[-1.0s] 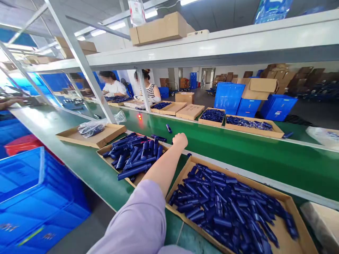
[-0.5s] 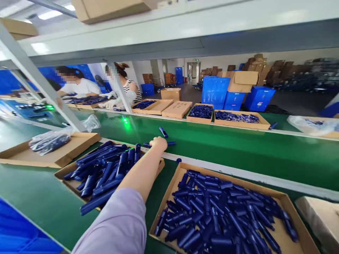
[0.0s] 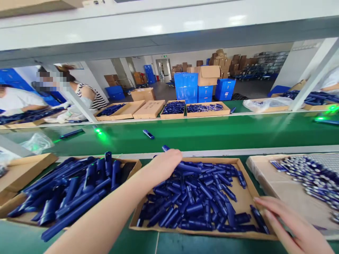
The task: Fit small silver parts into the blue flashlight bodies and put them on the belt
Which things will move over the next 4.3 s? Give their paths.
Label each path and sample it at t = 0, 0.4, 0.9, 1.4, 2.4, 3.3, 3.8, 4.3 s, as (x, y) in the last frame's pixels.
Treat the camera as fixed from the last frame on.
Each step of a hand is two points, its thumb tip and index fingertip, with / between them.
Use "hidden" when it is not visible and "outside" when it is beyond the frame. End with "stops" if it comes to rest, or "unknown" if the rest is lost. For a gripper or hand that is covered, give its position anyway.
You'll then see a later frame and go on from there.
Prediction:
blue flashlight body: (177, 161) (239, 197) (292, 219) (249, 194) (239, 193) (266, 195) (230, 190) (225, 184)
left hand: (171, 161)/(178, 163) (238, 196)/(231, 199) (265, 207)/(263, 204) (239, 177)/(245, 179) (234, 179)/(244, 181) (259, 199)/(260, 183) (223, 168)/(229, 170) (218, 170)/(228, 174)
right hand: (266, 222)/(257, 205) (324, 215)/(311, 207) (304, 224)/(289, 213) (315, 206)/(304, 201) (251, 205)/(247, 200) (243, 206)/(234, 195) (250, 196)/(244, 188) (254, 211)/(255, 214)

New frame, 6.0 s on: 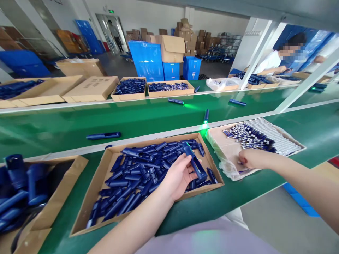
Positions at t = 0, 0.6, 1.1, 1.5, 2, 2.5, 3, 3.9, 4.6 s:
blue flashlight body: (194, 162) (195, 161) (194, 163) (192, 165) (186, 163) (183, 161) (184, 159) (182, 165) (155, 116)
small silver battery: hidden hidden (245, 148) (200, 163) (195, 168) (189, 169) (190, 165) hidden hidden
left hand: (192, 156)/(194, 155) (194, 157)/(196, 156) (192, 156)/(196, 156) (195, 158)/(200, 156) (194, 156)/(197, 157) (193, 161)/(194, 156) (191, 156)/(193, 153) (195, 156)/(199, 161) (156, 124)/(153, 114)
right hand: (247, 163)/(245, 163) (213, 161)/(208, 160) (244, 156)/(242, 154) (201, 165)/(199, 163) (203, 178)/(196, 170) (207, 170)/(209, 169) (208, 171)/(204, 172) (203, 163)/(198, 150) (242, 159)/(239, 156)

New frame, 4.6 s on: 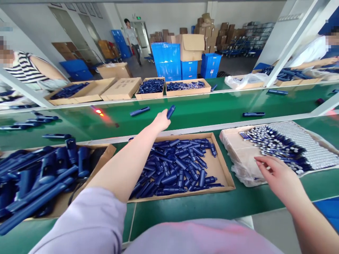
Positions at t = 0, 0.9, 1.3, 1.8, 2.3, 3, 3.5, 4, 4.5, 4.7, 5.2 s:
blue flashlight body: (170, 113) (158, 121) stops
blue flashlight body: (57, 137) (57, 137) (57, 137) (97, 134) (130, 114) (208, 164) (189, 147) (200, 144) (195, 144) (200, 141) (203, 145)
small silver battery: hidden hidden hidden hidden hidden hidden hidden hidden (236, 147) (212, 162) hidden
left hand: (170, 121)/(169, 111) (140, 157)/(146, 151) (153, 157)/(158, 149) (125, 129)/(119, 128) (139, 119)/(142, 118) (202, 149)/(211, 151) (196, 148)/(205, 151) (197, 148)/(207, 151) (201, 151)/(210, 152) (208, 153)/(212, 152) (205, 152)/(213, 154)

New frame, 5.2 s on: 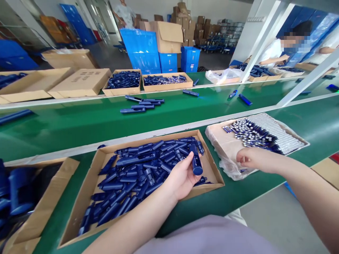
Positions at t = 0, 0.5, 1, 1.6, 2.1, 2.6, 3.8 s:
blue flashlight body: (195, 159) (196, 161) (197, 163) (192, 163) (186, 165) (181, 167) (191, 163)
small silver battery: hidden hidden (227, 154) (201, 166) hidden hidden hidden
blue battery cover: hidden hidden hidden hidden hidden (202, 145) (198, 167)
left hand: (193, 153)/(202, 155) (195, 153)/(203, 155) (198, 155)/(204, 155) (199, 156)/(204, 156) (195, 163)/(196, 156) (194, 165)/(193, 156) (194, 154)/(199, 153)
right hand: (241, 162)/(238, 164) (245, 160)/(247, 161) (226, 155)/(225, 151) (209, 174)/(201, 165) (203, 151)/(198, 148) (201, 148)/(200, 147) (199, 165)/(198, 163)

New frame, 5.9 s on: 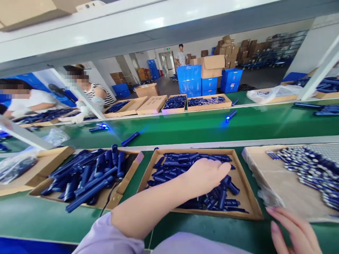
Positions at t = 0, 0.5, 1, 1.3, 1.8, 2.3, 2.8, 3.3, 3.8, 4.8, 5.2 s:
blue flashlight body: hidden (258, 198) (226, 175) (223, 171) (219, 168) (219, 167) (220, 168) (220, 169) (220, 170) (219, 168) (216, 169)
small silver battery: hidden hidden (285, 163) (227, 180) hidden hidden hidden hidden hidden hidden hidden
small silver battery: hidden hidden hidden hidden hidden hidden (267, 152) (252, 164) (228, 182) hidden hidden
small silver battery: hidden hidden hidden hidden hidden hidden hidden hidden hidden (234, 175) (226, 178)
left hand: (220, 178)/(229, 174) (255, 216)/(247, 206) (225, 168)/(235, 174) (223, 165)/(233, 171) (220, 164)/(228, 167) (219, 162)/(227, 167) (222, 163)/(229, 168) (222, 163)/(232, 172) stops
right hand: (270, 223)/(265, 209) (282, 181)/(269, 172) (288, 174)/(287, 173) (232, 184)/(227, 181) (226, 191)/(220, 178) (228, 182)/(222, 166) (268, 154)/(272, 153) (271, 164)/(270, 165) (231, 184)/(232, 183) (236, 169)/(236, 166) (230, 183)/(226, 174)

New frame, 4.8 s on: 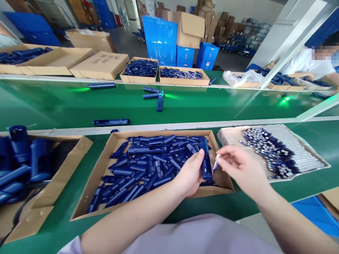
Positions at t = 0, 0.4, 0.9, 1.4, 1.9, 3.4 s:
blue flashlight body: (206, 159) (206, 161) (192, 152) (203, 153) (198, 149) (208, 154)
small silver battery: (216, 162) (207, 165) (195, 161) (204, 161) (199, 158) hidden
left hand: (205, 148)/(210, 157) (206, 151)/(212, 157) (188, 147)/(195, 146) (201, 150)/(206, 153) (199, 150)/(200, 148) (205, 150)/(211, 156)
right hand: (219, 156)/(218, 152) (212, 171)/(207, 161) (207, 147)/(206, 148) (216, 156)/(212, 157) (219, 172)/(218, 169) (209, 164)/(212, 142)

